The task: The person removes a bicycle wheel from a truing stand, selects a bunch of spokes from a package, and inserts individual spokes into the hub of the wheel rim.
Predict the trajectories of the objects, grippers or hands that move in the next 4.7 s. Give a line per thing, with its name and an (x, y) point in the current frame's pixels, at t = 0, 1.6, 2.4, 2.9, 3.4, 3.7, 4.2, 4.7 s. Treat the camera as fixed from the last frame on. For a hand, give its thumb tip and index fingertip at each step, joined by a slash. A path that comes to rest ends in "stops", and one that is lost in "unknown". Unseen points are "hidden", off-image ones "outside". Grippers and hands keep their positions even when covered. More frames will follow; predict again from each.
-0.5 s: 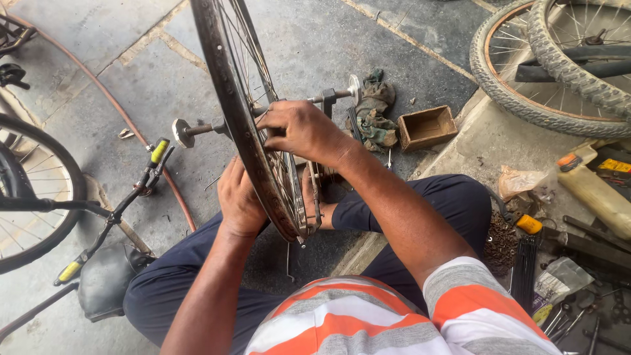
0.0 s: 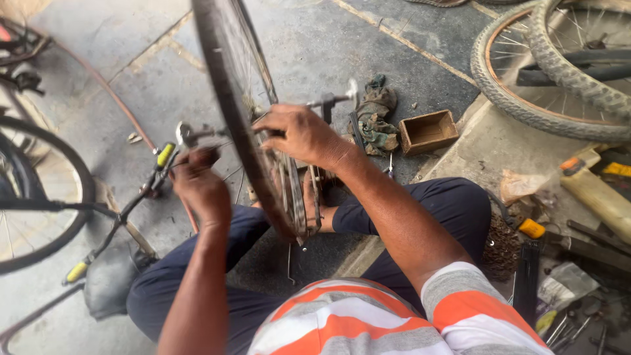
spoked bicycle wheel rim: (254, 116) (257, 124) (220, 140) (227, 150) (228, 147) (234, 145) (242, 151) (248, 176)
small bunch of dark spokes: hidden (340, 150) (332, 151) (336, 152) hidden hidden hidden (352, 130)
left hand: (196, 153)/(202, 149) (228, 148)/(227, 147) (246, 237)/(248, 238) (266, 233)/(261, 231) (266, 241)/(264, 236) (273, 242)/(270, 237) (261, 249)/(262, 239) (265, 249)/(264, 245)
right hand: (258, 147)/(253, 127) (481, 117)/(473, 115) (327, 119)/(331, 109) (322, 149)/(332, 144) (343, 129)/(345, 128) (361, 132)/(364, 128) (392, 141)/(400, 131) (487, 305)/(495, 312)

